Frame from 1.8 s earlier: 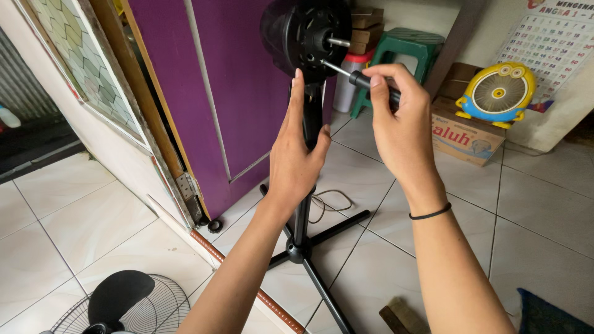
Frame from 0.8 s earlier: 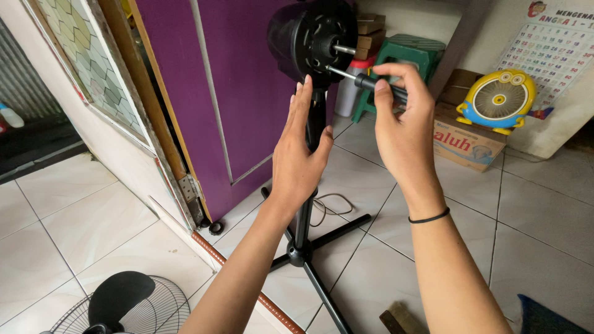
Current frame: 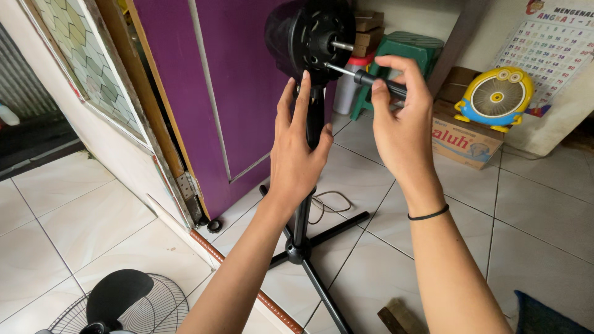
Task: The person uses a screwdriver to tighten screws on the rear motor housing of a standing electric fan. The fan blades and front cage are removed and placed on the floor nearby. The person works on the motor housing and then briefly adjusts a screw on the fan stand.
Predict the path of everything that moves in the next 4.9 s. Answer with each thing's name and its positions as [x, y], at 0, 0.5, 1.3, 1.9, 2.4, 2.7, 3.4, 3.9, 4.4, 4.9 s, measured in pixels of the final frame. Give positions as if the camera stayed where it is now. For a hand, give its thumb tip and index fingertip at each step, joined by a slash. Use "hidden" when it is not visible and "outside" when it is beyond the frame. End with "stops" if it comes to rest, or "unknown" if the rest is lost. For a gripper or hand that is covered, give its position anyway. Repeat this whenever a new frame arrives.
right hand: [376, 81]/[376, 63] [379, 81]/[381, 63] [380, 75]/[377, 59] [375, 79]/[377, 59] [383, 70]/[365, 76] [387, 69]/[365, 77] [380, 75]/[372, 70] [380, 72]/[372, 70] [378, 74]/[383, 55] [379, 71]/[371, 70]

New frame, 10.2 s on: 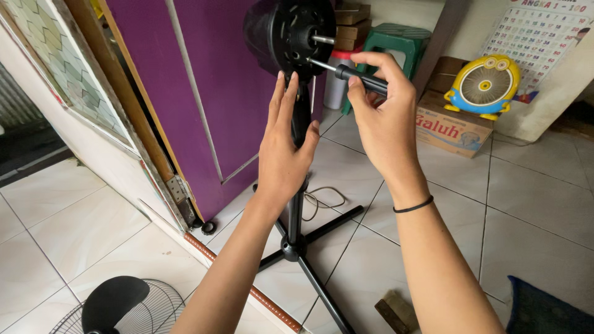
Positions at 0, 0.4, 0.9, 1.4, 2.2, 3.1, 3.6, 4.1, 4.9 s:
right hand: [352, 75]/[350, 66] [357, 71]/[350, 66] [351, 78]/[350, 68] [357, 74]/[351, 70] [356, 77]/[354, 61] [357, 72]/[354, 64] [360, 75]/[356, 65] [360, 71]/[354, 62] [357, 75]/[358, 56]

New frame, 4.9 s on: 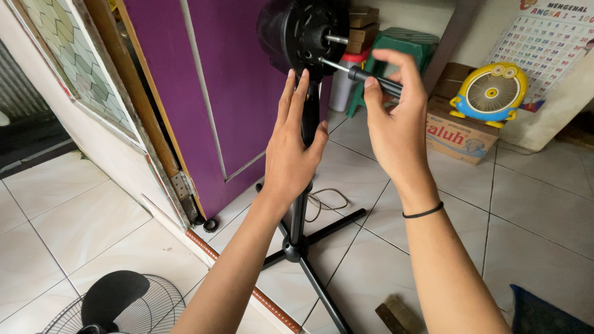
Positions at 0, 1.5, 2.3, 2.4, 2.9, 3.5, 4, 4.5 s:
right hand: [370, 78]/[372, 60] [374, 74]/[370, 64] [376, 74]/[366, 69] [375, 75]/[371, 64] [373, 74]/[371, 64] [378, 73]/[366, 68] [374, 70]/[361, 71] [371, 72]/[359, 73]

